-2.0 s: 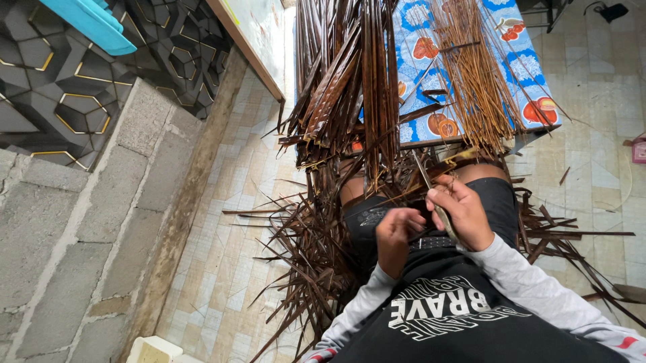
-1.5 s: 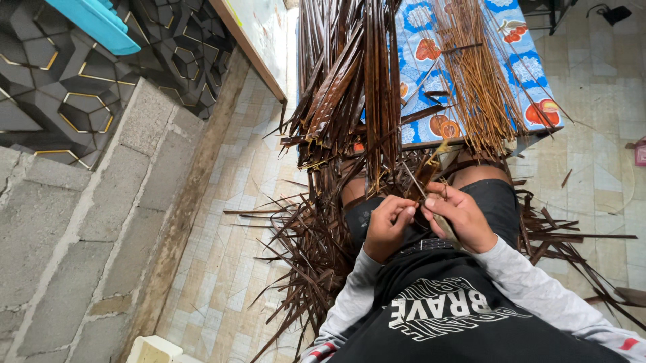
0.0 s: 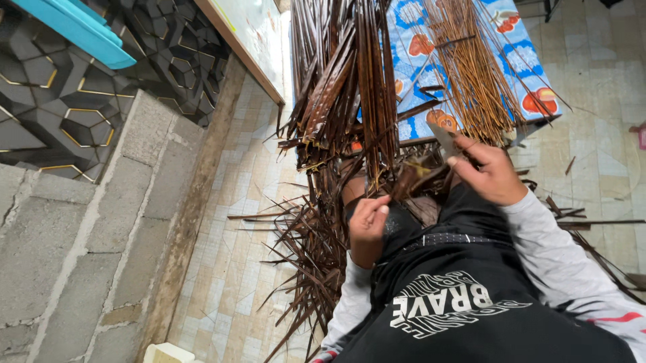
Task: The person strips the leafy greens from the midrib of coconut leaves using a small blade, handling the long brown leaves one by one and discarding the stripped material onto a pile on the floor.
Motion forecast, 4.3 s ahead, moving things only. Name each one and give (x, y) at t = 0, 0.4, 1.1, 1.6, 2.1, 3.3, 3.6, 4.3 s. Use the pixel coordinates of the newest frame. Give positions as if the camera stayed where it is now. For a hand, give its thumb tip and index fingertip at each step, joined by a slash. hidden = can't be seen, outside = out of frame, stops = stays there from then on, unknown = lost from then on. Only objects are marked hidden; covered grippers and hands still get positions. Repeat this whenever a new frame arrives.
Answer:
small knife: (449, 146) (412, 195) (418, 172) (426, 171) (409, 186) (402, 197) (473, 153) (434, 159)
thin coconut leaf midrib: (409, 179) (406, 175) (416, 182) (406, 172) (412, 173) (409, 177) (415, 173) (425, 175)
left hand: (387, 206)/(389, 196) (396, 201)/(398, 194) (410, 208)/(408, 194) (404, 203)/(404, 194) (406, 202)/(408, 200) (404, 204)/(405, 200) (403, 211)/(407, 206) (408, 210)/(413, 206)
right hand: (446, 165)/(445, 135) (420, 204)/(421, 146) (427, 184)/(427, 138) (434, 187)/(436, 160) (424, 194)/(412, 161) (415, 204)/(399, 180) (459, 143)/(450, 114) (433, 168)/(430, 143)

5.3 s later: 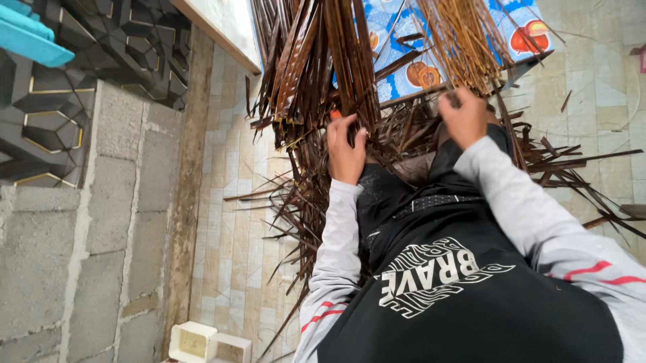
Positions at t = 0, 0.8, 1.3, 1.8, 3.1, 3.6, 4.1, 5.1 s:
small knife: (451, 98) (446, 66) (409, 113) (398, 130) (398, 141) (382, 170) (379, 177) (409, 158)
long brown coconut leaf: (351, 71) (335, 61) (289, 57) (312, 58) (292, 58) (472, 62) (442, 27) (464, 29)
left hand: (364, 129)/(354, 116) (341, 138)/(339, 129) (344, 139)/(341, 131) (352, 143)/(354, 136) (343, 157)/(356, 157) (376, 172)/(379, 166) (386, 170)/(390, 172) (394, 165)/(396, 150)
right hand: (437, 97)/(445, 96) (430, 99)/(452, 59) (401, 129)/(401, 126) (386, 143)/(380, 124) (391, 158)/(394, 149) (388, 176)/(376, 165) (379, 182)/(400, 195) (413, 159)/(411, 127)

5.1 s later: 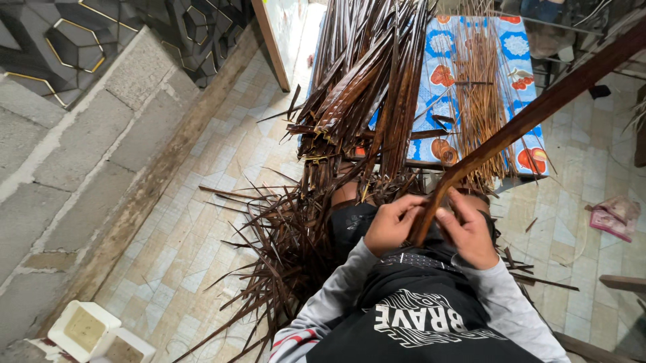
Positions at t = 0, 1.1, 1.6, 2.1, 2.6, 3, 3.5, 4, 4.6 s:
small knife: (436, 207) (430, 185) (427, 180) (449, 180) (474, 180) (496, 180) (486, 158) (467, 175) (492, 172)
long brown coconut leaf: (525, 121) (520, 119) (524, 144) (508, 140) (499, 139) (507, 155) (489, 154) (474, 163) (489, 155)
left hand: (421, 207)/(427, 196) (416, 202)/(423, 193) (417, 192)/(422, 182) (397, 201)/(403, 190) (401, 197)/(405, 187) (409, 205)/(415, 196) (417, 209)/(420, 195) (423, 203)/(427, 198) (409, 198)/(413, 196)
right hand: (440, 209)/(447, 182) (433, 201)/(438, 178) (431, 198)/(437, 170) (487, 171)/(488, 153) (481, 170)/(484, 147) (495, 165)/(496, 145) (484, 170)/(477, 156) (465, 177)/(454, 171) (490, 164)/(482, 173)

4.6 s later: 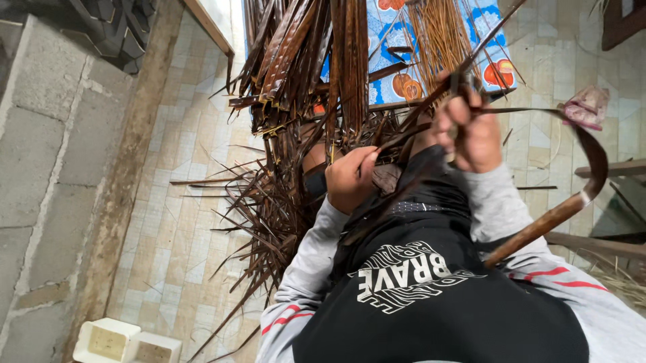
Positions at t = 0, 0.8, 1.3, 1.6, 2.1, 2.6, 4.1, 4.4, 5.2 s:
small knife: (454, 106) (373, 152) (408, 101) (389, 138) (368, 147) (394, 154) (401, 125) (376, 148) (381, 129)
long brown coconut leaf: (449, 86) (379, 121) (387, 138) (355, 133) (360, 149) (370, 140) (387, 123) (385, 127) (389, 123)
left hand: (374, 152)/(379, 148) (367, 144)/(373, 139) (356, 153)/(362, 157) (336, 142)/(331, 125) (361, 146)/(342, 141) (360, 148)/(358, 145) (366, 161)/(370, 157) (373, 155)/(376, 152) (370, 155)/(374, 152)
right hand: (450, 97)/(444, 109) (384, 163)/(372, 130) (409, 104)/(401, 88) (390, 151)/(393, 109) (376, 156)/(361, 137) (397, 144)/(376, 117) (403, 131)/(391, 103) (386, 159)/(372, 131) (389, 146)/(377, 124)

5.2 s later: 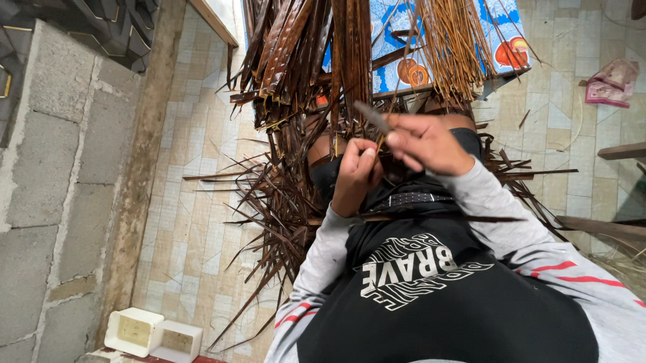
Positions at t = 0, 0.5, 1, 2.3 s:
small knife: (381, 123) (377, 139) (415, 83) (396, 110)
long brown coconut leaf: (389, 116) (391, 118) (408, 95) (414, 86)
left hand: (371, 149)/(375, 147) (371, 148)/(375, 148) (370, 165)/(371, 171) (375, 136)/(381, 125)
right hand: (389, 140)/(376, 118) (388, 151)/(371, 129) (414, 93)/(397, 79) (394, 119)/(390, 121)

